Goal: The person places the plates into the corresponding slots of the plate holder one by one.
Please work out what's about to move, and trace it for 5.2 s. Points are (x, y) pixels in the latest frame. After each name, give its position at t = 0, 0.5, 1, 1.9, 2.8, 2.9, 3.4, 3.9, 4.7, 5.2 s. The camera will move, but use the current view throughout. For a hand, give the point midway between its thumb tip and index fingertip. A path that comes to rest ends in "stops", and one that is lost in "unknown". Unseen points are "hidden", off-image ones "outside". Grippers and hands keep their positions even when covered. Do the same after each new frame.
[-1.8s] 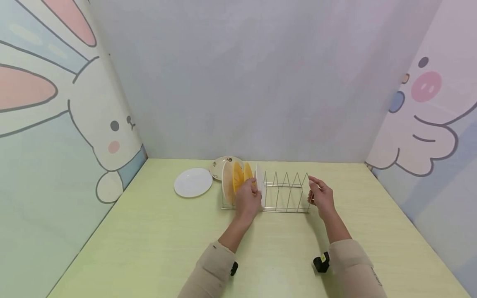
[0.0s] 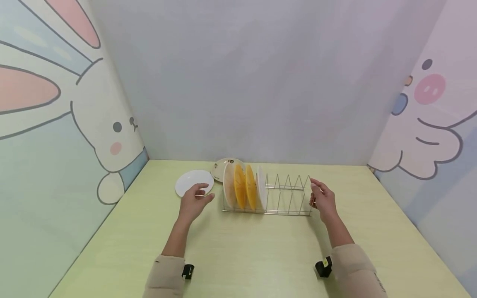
white plate: (194, 181) (194, 181) (194, 181) (195, 183) (192, 184) (191, 184) (182, 177) (181, 176) (189, 172) (195, 166)
left hand: (210, 192) (198, 191) (188, 190) (176, 186) (174, 191) (173, 190) (164, 184) (163, 184) (171, 179) (177, 174)

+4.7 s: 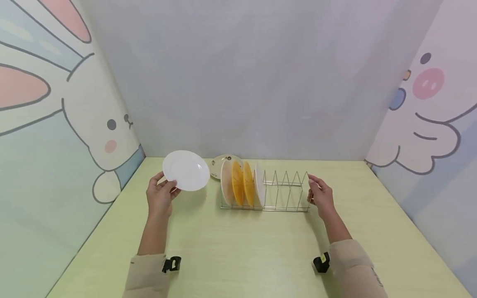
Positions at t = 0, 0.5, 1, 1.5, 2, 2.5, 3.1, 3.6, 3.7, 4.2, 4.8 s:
white plate: (186, 171) (192, 164) (208, 160) (231, 157) (249, 160) (259, 167) (266, 175) (270, 178) (270, 179) (269, 182) (270, 183)
left hand: (168, 178) (173, 173) (190, 168) (216, 164) (239, 167) (254, 173) (264, 181) (270, 187) (271, 189) (271, 193) (272, 193)

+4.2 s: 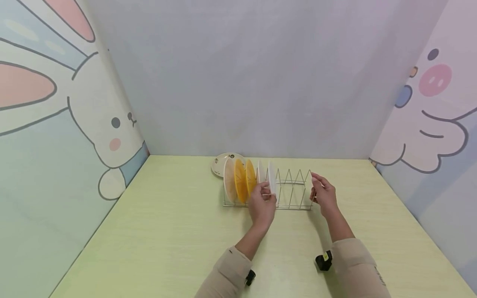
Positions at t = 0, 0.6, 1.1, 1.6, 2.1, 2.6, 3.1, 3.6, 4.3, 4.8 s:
left hand: (273, 191) (275, 191) (267, 189) (249, 185) (232, 181) (215, 175) (213, 173) (212, 169) (214, 173) (214, 173)

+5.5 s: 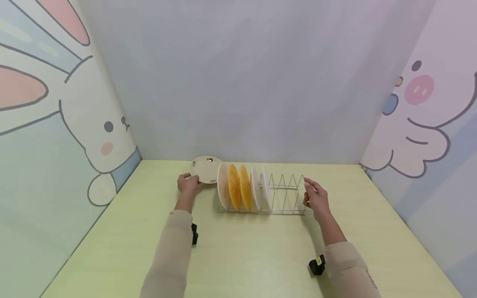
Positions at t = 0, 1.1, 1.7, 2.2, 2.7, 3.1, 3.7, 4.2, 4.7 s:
cream patterned plate: (206, 169) (197, 167) (197, 162) (198, 155) (212, 154) (235, 159) (256, 163) (273, 164) (270, 169)
left hand: (192, 177) (182, 178) (181, 175) (185, 169) (201, 167) (227, 170) (254, 173) (265, 170) (267, 173)

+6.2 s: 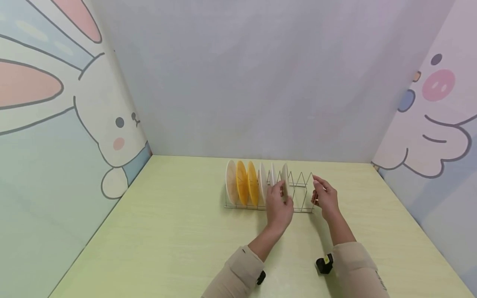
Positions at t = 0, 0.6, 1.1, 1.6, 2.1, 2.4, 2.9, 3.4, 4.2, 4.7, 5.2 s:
white plate: (274, 174) (274, 174) (274, 174) (274, 174) (274, 174) (274, 174) (275, 185) (271, 186) (269, 187) (269, 187) (262, 190)
cream patterned plate: (285, 181) (285, 181) (286, 186) (286, 186) (286, 186) (286, 186) (286, 186) (282, 188) (281, 191) (281, 191) (275, 196)
left hand: (289, 190) (289, 192) (285, 196) (255, 186) (225, 176) (219, 178) (222, 180) (221, 177) (215, 177) (218, 180) (218, 174)
right hand: (316, 180) (317, 180) (318, 180) (323, 181) (324, 180) (322, 180) (322, 181) (317, 189) (324, 183) unknown

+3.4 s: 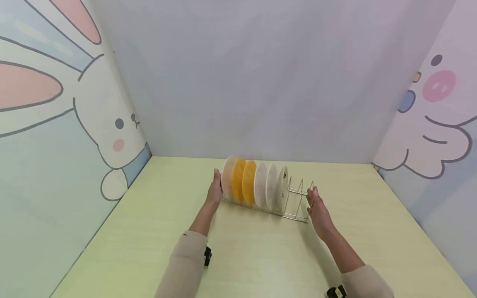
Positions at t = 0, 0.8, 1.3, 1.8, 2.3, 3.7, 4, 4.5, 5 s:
white plate: (261, 185) (258, 185) (258, 184) (253, 185) (249, 184) (251, 176) (254, 173) stops
white plate: (271, 187) (269, 188) (270, 188) (263, 191) (258, 191) (256, 184) (258, 179) stops
cream patterned plate: (282, 190) (281, 192) (281, 192) (275, 197) (271, 198) (266, 199) stops
left hand: (221, 178) (215, 178) (218, 181) (218, 175) (215, 174) (240, 184) (239, 180) (233, 185) (237, 185)
right hand: (318, 191) (325, 184) unknown

